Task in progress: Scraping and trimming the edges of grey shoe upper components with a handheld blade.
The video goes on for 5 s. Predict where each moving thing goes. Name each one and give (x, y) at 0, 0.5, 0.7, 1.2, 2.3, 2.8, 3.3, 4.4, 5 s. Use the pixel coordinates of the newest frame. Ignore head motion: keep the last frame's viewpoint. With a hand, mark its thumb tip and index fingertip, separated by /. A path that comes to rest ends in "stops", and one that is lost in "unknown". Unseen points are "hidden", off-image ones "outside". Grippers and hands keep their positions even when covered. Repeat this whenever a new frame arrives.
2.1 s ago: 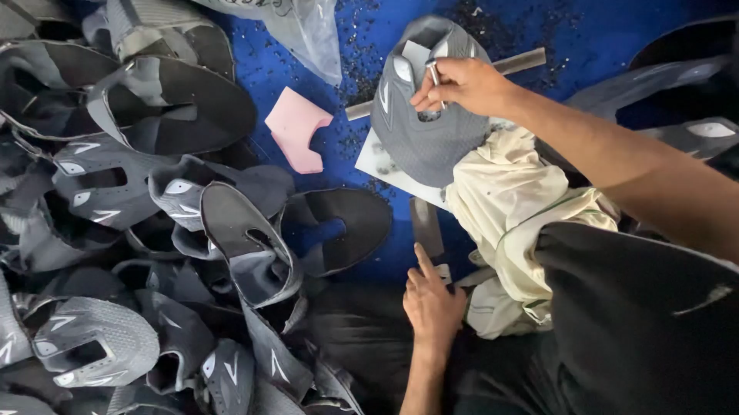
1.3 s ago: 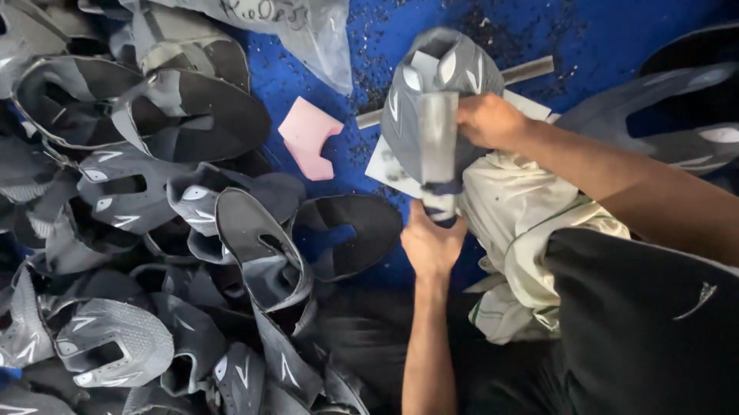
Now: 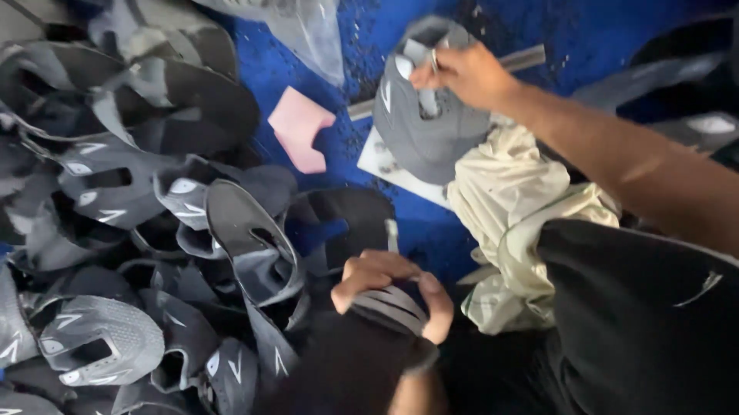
small metal hole punch: (435, 62) (438, 41) (438, 53) (437, 41) (431, 27) (447, 22) (404, 89) (399, 84) (400, 74)
flat metal blade with cloth-wrapped handle: (375, 329) (430, 245) (430, 245) (424, 243) (374, 307) (417, 236) (417, 237) (363, 339) (372, 295)
left hand: (430, 264)/(387, 268) (453, 277)/(421, 270) (455, 278)/(423, 271) (453, 270)/(427, 264) (436, 210)/(396, 199) (447, 265)/(428, 249) (450, 264)/(430, 260) (414, 230)/(376, 234) (399, 237)/(368, 241)
right hand: (433, 74)/(427, 77) (433, 36)/(429, 43) (431, 55)/(427, 63) (429, 45)/(423, 50) (438, 36)/(417, 33) (445, 16)/(442, 16) (399, 100)/(397, 103) (392, 97)/(388, 96) (397, 88)/(392, 88)

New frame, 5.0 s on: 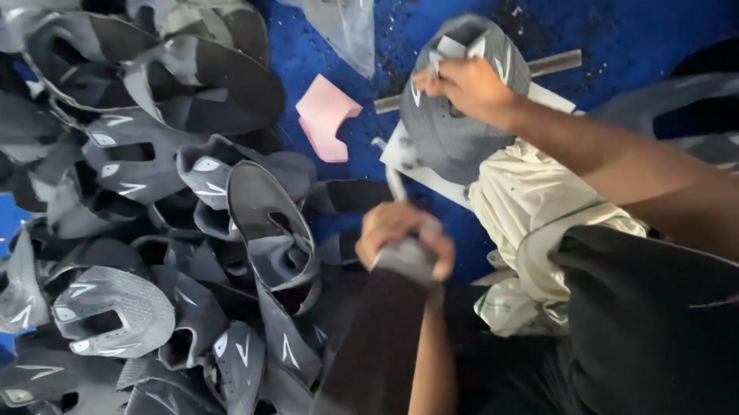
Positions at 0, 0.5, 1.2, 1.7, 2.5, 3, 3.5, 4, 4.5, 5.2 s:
small metal hole punch: (435, 68) (437, 49) (431, 36) outside hidden hidden hidden hidden (467, 86) (465, 126)
flat metal blade with cloth-wrapped handle: (398, 282) (366, 337) (366, 326) (457, 288) (457, 288) (457, 288) (457, 288) (457, 288) (464, 266) (443, 217)
grey shoe upper: hidden hidden hidden hidden hidden (479, 60) (441, 9) (453, 117) (463, 113) (463, 113)
left hand: (432, 226)/(400, 227) (426, 274)/(371, 273) (428, 223)/(388, 234) (443, 265)/(417, 253) (384, 219)/(393, 216) (427, 177)/(412, 158) (393, 27)/(387, 2) (454, 201)/(469, 161) (478, 290)/(436, 248) (475, 223)/(442, 214)
right hand: (432, 81)/(426, 81) (430, 56)/(423, 59) (429, 51)/(423, 51) (531, 9)/(522, 1) (370, 221)/(365, 201) (490, 202)/(478, 167) outside (522, 150)/(486, 120) (461, 97)/(459, 99) (466, 124)/(447, 118)

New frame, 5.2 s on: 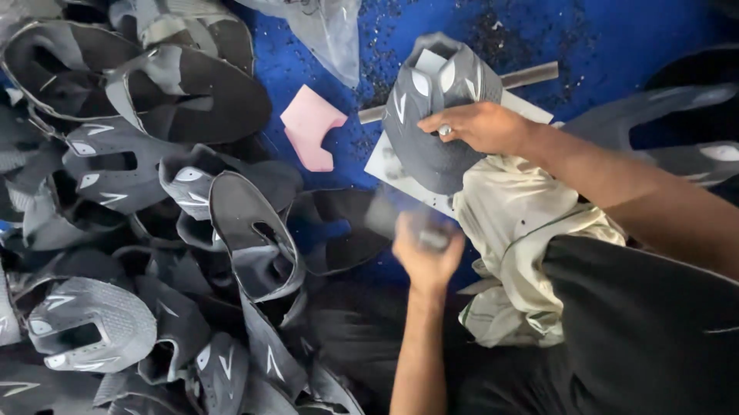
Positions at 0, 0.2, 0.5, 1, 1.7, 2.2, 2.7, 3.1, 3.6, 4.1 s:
small metal hole punch: (445, 131) (467, 57) (447, 81) (448, 71) (443, 65) (446, 46) (433, 57) (413, 109) (417, 90) (413, 79)
flat metal blade with cloth-wrapped handle: (413, 225) (423, 213) (369, 345) (362, 249) (393, 299) (362, 326) (400, 231) (366, 354) (357, 348) (356, 325)
left hand: (454, 228)/(421, 219) (451, 233)/(427, 232) (436, 281)/(384, 271) (446, 238)/(403, 230) (447, 237)/(407, 229) (435, 243)/(383, 246) (435, 243)/(413, 245) (422, 272)/(385, 270) (423, 271)/(385, 272) (414, 247)/(375, 248)
right hand: (445, 130)/(426, 124) (449, 76)/(449, 83) (438, 95)/(436, 98) (440, 74)/(436, 80) (437, 79)/(431, 82) (439, 47)/(437, 49) (425, 59)/(419, 69) (414, 120)/(411, 123) (411, 98)/(407, 102) (411, 87)/(406, 88)

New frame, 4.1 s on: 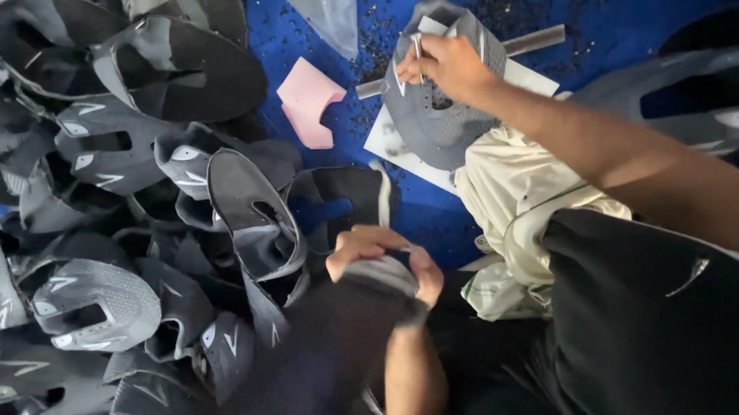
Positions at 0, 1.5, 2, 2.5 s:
small metal hole punch: (418, 55) outside (482, 19) hidden
flat metal blade with cloth-wrapped handle: (364, 305) (422, 235) (452, 246) (452, 246)
grey shoe upper: (442, 95) (442, 95) (434, 50) hidden
left hand: (422, 228)/(381, 229) (447, 258)/(421, 258) (423, 45)/(388, 39) (396, 215)/(392, 200)
right hand: (417, 64)/(411, 65) outside (497, 29)/(481, 9) outside

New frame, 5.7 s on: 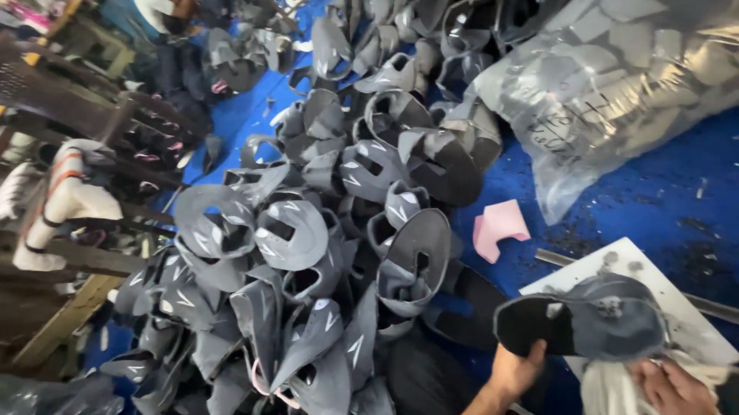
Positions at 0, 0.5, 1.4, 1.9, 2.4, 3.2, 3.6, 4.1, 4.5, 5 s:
small metal hole punch: hidden hidden (566, 375) hidden hidden hidden (645, 276) (633, 287) (665, 256) (650, 264)
flat metal blade with cloth-wrapped handle: (530, 394) (530, 394) (530, 394) (530, 394) (530, 394) (530, 394) (541, 386) (501, 356) (554, 327) (596, 324)
grey shoe upper: (581, 322) (604, 322) (594, 303) (641, 274) (669, 190) (645, 263) (664, 260) stops
left hand: (542, 342)/(546, 318) (545, 340)/(547, 318) (552, 338)/(548, 336) (561, 320)/(575, 292) (588, 223)/(624, 201) (590, 364)/(610, 335) outside/(524, 364) (581, 365)/(555, 320) (581, 359)/(562, 342) (597, 355)/(576, 333)
right hand: (652, 368)/(642, 364) (648, 365)/(649, 362) (564, 397)/(580, 398) (671, 352)/(692, 293) unknown

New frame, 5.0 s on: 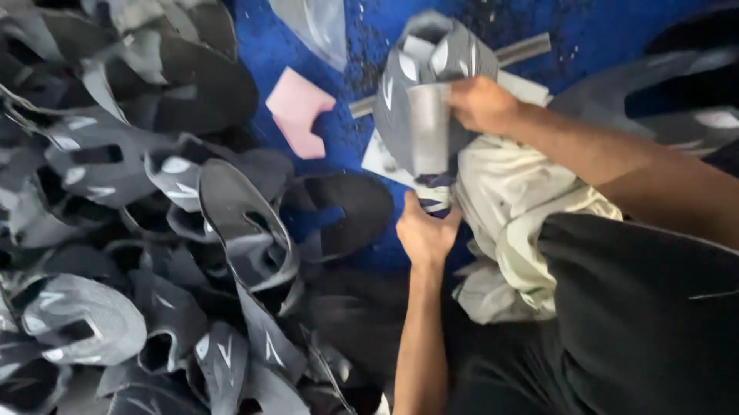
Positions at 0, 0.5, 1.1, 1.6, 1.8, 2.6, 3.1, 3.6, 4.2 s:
small metal hole punch: (439, 66) (433, 83) (434, 54) (435, 29) (451, 29) (408, 86) (404, 87) (405, 70) (404, 36)
flat metal blade with cloth-wrapped handle: (432, 171) (416, 192) (434, 156) (396, 267) (420, 181) (392, 186) (395, 184) (401, 174) (385, 181)
left hand: (448, 203)/(421, 198) (445, 194)/(417, 187) (446, 186)/(421, 180) (442, 190)/(411, 191) (446, 198)/(420, 191) (425, 209)/(401, 206) (423, 207)/(399, 205) (424, 194)/(403, 193) (419, 197)/(398, 192)
right hand: (441, 96)/(428, 94) (436, 82)/(426, 78) (440, 71)/(422, 62) (432, 38)/(426, 35) (436, 46)/(433, 42) (404, 95)/(395, 93) (403, 91)/(394, 88) (404, 76)/(393, 76) (401, 44)/(393, 46)

